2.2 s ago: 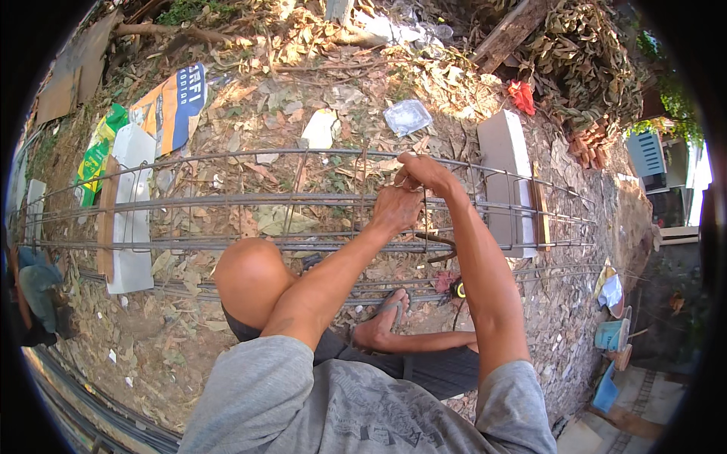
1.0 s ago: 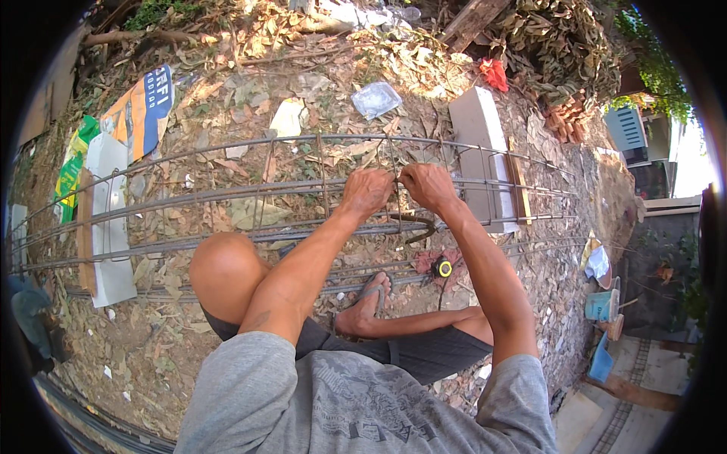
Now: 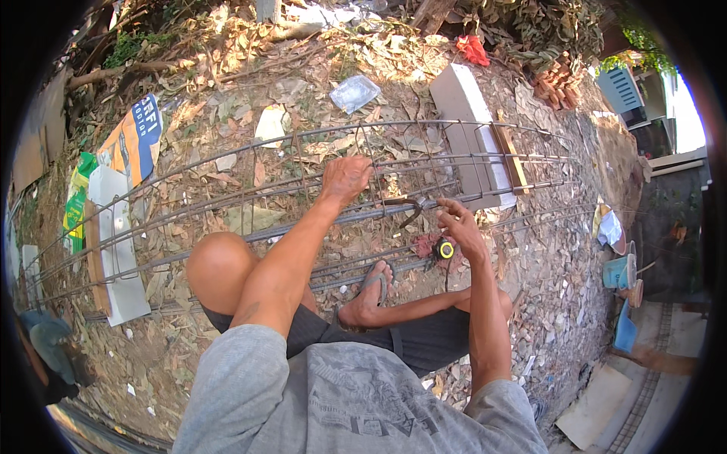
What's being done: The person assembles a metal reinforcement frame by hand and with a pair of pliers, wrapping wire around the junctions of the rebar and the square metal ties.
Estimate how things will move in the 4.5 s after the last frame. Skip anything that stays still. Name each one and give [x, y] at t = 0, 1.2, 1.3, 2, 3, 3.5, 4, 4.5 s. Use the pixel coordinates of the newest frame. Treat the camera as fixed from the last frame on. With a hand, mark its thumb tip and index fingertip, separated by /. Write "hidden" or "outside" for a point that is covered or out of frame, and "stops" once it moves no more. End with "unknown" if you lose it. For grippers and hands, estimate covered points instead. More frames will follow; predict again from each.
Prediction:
long metal pliers: [409, 207] [434, 158] [420, 162] [418, 160] [417, 182] [414, 162] [422, 163] [422, 160]
thin tie wire: [373, 166] [366, 165] [366, 165] [365, 165] [358, 168] [360, 168] [360, 167] [367, 165]
left hand: [371, 169]/[364, 168] [388, 223]/[364, 155] [392, 221]/[372, 157] [394, 220]/[376, 161] stops
right hand: [437, 209]/[438, 197] [465, 176]/[447, 157] [459, 164]/[436, 154] [455, 152]/[419, 143] [420, 206]/[436, 197] [436, 167]/[441, 142] [445, 186]/[451, 172] [443, 168]/[459, 149]

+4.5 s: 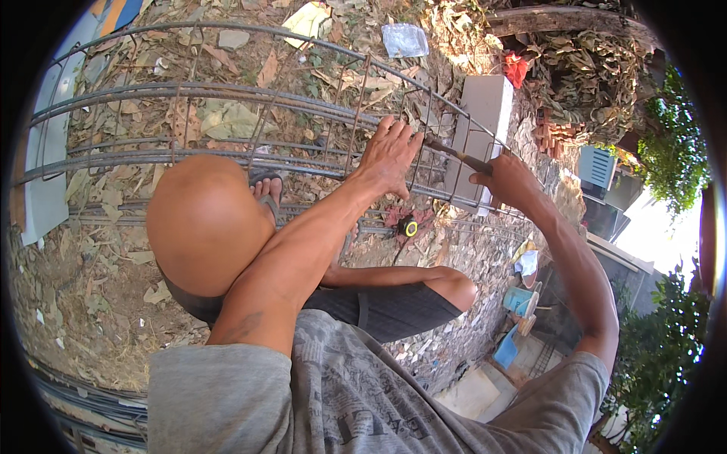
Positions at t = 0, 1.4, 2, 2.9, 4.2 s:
long metal pliers: [458, 155] [451, 152] [425, 192] [412, 166] [411, 188]
thin tie wire: hidden hidden hidden [401, 172] [377, 221]
left hand: [402, 196]/[418, 135] [402, 196]/[417, 127] [428, 133]/[420, 137] [409, 147]/[407, 151] [370, 208]/[367, 206]
right hand: [476, 178]/[497, 170] [475, 171]/[483, 160] [447, 216]/[437, 201] [422, 197]/[442, 184] [382, 235]/[388, 226]

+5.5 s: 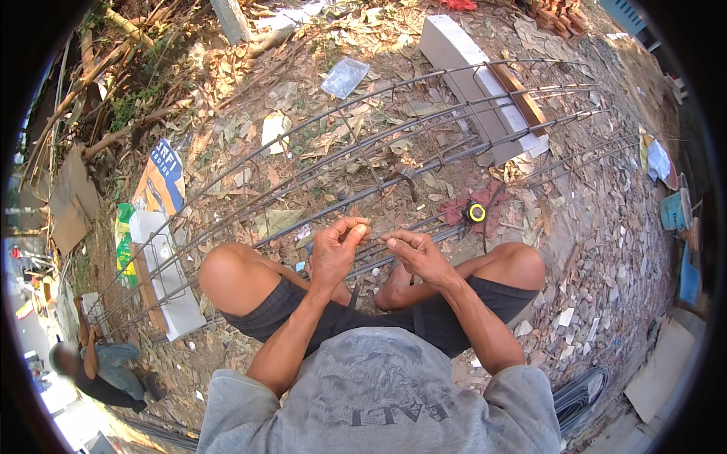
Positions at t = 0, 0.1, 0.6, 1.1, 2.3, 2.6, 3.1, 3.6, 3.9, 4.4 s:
thin tie wire: [376, 234] [377, 234] [401, 221] [319, 214] [328, 216] [324, 214] [323, 216] [331, 122] [304, 99] [297, 128]
left hand: [361, 227]/[366, 222] [360, 229]/[363, 224] [302, 190]/[298, 160] [286, 131]/[284, 131] [293, 128]/[294, 130] [293, 127]/[293, 132] [292, 129]/[293, 133] [298, 129]/[300, 136] [301, 131]/[302, 135] [302, 132]/[307, 136]
right hand: [389, 241]/[380, 239] [391, 241]/[381, 242] [399, 226]/[396, 224] [324, 224]/[328, 210] [332, 223]/[335, 212] [329, 221]/[330, 212] [333, 224]/[331, 212] [345, 127]/[342, 123] [309, 88]/[312, 92] [295, 110]/[305, 116]

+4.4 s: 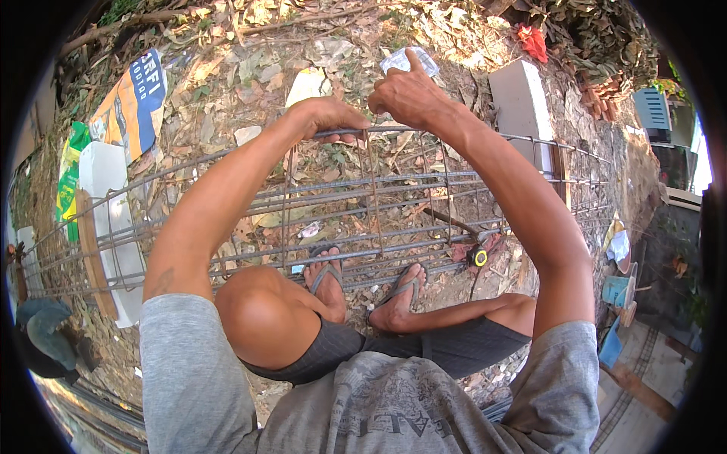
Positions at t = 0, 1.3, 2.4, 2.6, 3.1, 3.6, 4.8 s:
thin tie wire: [370, 118] [367, 124] [367, 134] [361, 132] [358, 138] [358, 129] [348, 122]
left hand: [369, 124]/[365, 127] [367, 122]/[366, 131] [369, 126]/[363, 139] [367, 125]/[361, 130] [353, 137]/[360, 123] stops
right hand: [379, 97]/[387, 109] [382, 114]/[378, 118] [348, 155]/[353, 155] [348, 161]/[351, 161] [336, 177]/[339, 176] [309, 157]/[321, 147] [348, 117]/[361, 118]

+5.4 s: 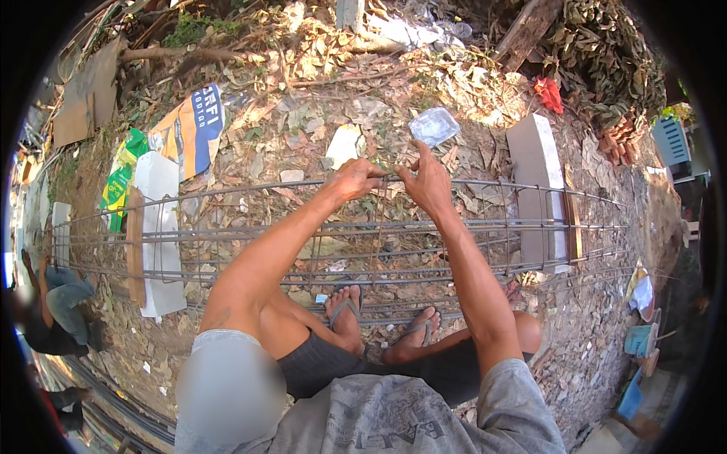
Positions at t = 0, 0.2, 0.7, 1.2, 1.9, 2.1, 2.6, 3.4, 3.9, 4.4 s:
long metal pliers: hidden hidden hidden [482, 281] [512, 253] [543, 206] [431, 156] [420, 159] [424, 164] [414, 158]
left hand: [384, 185]/[384, 178] [385, 185]/[387, 177] [395, 182]/[398, 173] [398, 178]/[402, 169] [381, 192]/[386, 182] [386, 174]/[392, 167] [389, 184]/[393, 173] [390, 183]/[395, 171] [390, 184]/[397, 174] [398, 207]/[395, 176]
right hand: [399, 170]/[405, 166] [391, 180]/[394, 167] [401, 168]/[412, 164] [488, 273]/[501, 264] [577, 230]/[580, 204] [530, 199]/[509, 212] [475, 158]/[443, 142] [448, 141]/[431, 147] [460, 179]/[460, 164] [447, 155]/[433, 129]

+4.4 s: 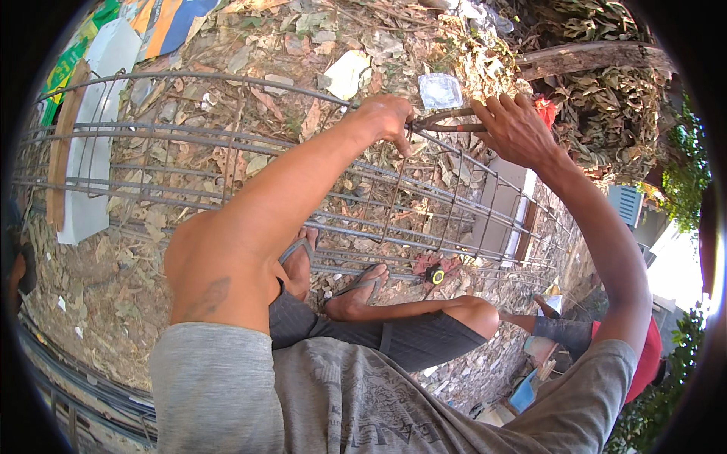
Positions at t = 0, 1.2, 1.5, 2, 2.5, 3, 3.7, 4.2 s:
long metal pliers: [449, 120] [452, 121] [451, 126] [457, 127] [457, 124] [460, 124] [472, 209] [458, 237]
left hand: [403, 158]/[405, 124] [404, 158]/[400, 124] [404, 157]/[402, 120] [404, 158]/[402, 118] [405, 157]/[403, 119] [404, 157]/[401, 120] [413, 157]/[424, 131] [417, 98]/[410, 95]
right hand: [479, 133]/[479, 104] [477, 137]/[500, 136] [491, 152]/[480, 117] [482, 147]/[495, 150] [496, 151]/[489, 123] [481, 133]/[492, 139] [474, 233]/[470, 212] [457, 259]/[453, 234]

